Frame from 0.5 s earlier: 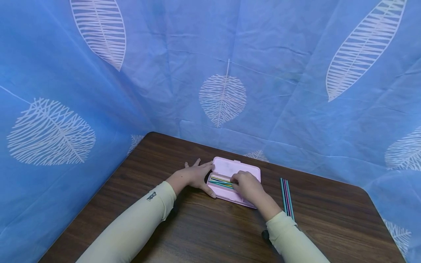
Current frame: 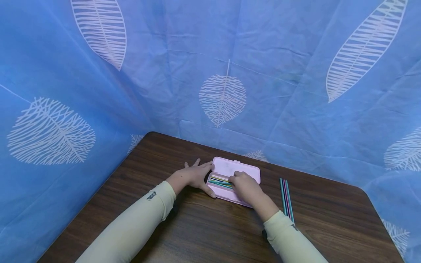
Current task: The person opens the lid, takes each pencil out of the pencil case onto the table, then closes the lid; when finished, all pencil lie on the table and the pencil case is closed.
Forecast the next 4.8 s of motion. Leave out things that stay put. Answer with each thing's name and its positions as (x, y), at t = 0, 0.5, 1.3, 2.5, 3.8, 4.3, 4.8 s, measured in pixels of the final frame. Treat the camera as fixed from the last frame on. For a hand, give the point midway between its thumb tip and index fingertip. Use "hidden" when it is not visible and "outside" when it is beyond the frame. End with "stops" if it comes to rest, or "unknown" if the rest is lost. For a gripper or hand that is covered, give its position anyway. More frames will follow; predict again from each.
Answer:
teal pencil: (228, 183) (227, 183) (237, 182) (273, 192) (293, 205) stops
right hand: (235, 184) (237, 184) (241, 181) (276, 188) (297, 201) (297, 200) (286, 193)

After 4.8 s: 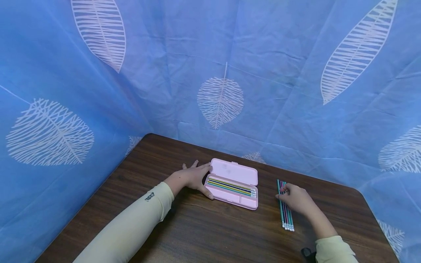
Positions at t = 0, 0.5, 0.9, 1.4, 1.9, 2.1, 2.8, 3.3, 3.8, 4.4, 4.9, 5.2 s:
yellow pencil: (231, 188) (231, 188) (231, 188) (231, 188) (228, 187) (228, 188) (228, 189) (228, 189) (228, 189) (236, 188) (260, 190) (277, 196)
right hand: (283, 194) (251, 189) (238, 190) (237, 192) (236, 191) (235, 191) (233, 191) (233, 191) (232, 189) (239, 188) (261, 188) (280, 193)

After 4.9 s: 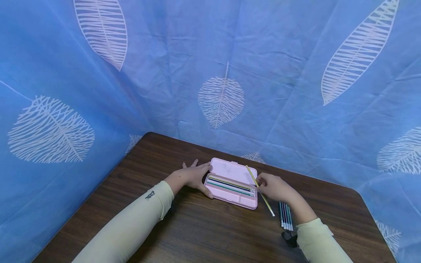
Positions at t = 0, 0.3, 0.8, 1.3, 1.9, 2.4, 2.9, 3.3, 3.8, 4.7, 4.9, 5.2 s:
yellow pencil: (260, 190) (277, 195) (293, 205) stops
teal striped pencil: (230, 190) (230, 190) (230, 190) (230, 190) (230, 190) (230, 190) (230, 190) (230, 190) (227, 188) (232, 185) (235, 185) (241, 188)
right hand: (261, 187) (279, 192) (296, 202) (295, 199) (295, 199) (270, 189) (243, 190) (236, 189) (232, 189) (235, 185) (237, 184) (242, 185)

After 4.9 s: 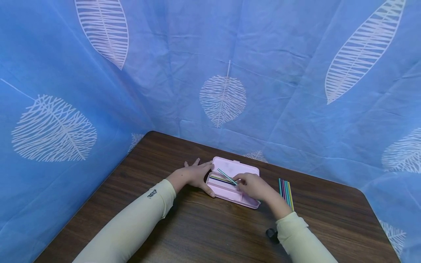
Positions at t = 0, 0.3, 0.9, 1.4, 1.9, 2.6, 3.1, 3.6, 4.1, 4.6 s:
teal striped pencil: (237, 184) (243, 187) (256, 190) (277, 198) (292, 203) (298, 205) (298, 206) (297, 199) stops
right hand: (239, 184) (244, 184) (257, 186) (278, 193) (294, 196) (299, 199) (299, 199) (280, 187) (243, 190) (237, 189)

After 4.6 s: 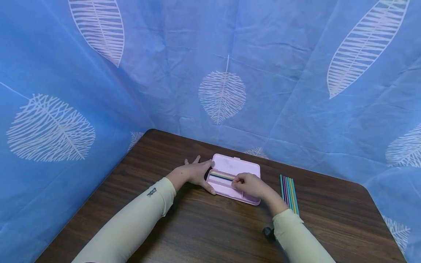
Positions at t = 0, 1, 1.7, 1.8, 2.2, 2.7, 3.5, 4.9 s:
teal striped pencil: (230, 178) (233, 180) (255, 186) (257, 188) (271, 193) (287, 197) (302, 204) (296, 203)
right hand: (238, 186) (238, 183) (254, 183) (257, 184) (270, 187) (289, 193) (305, 197) (278, 184)

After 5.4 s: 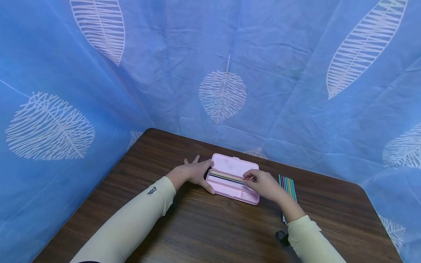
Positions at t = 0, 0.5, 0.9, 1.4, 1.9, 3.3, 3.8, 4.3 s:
dark navy pencil: (232, 180) (232, 180) (232, 184) (231, 186) (231, 184) (239, 184) (257, 185) (284, 194)
right hand: (248, 181) (238, 184) (238, 186) (239, 188) (236, 187) (241, 184) (259, 183) (288, 189)

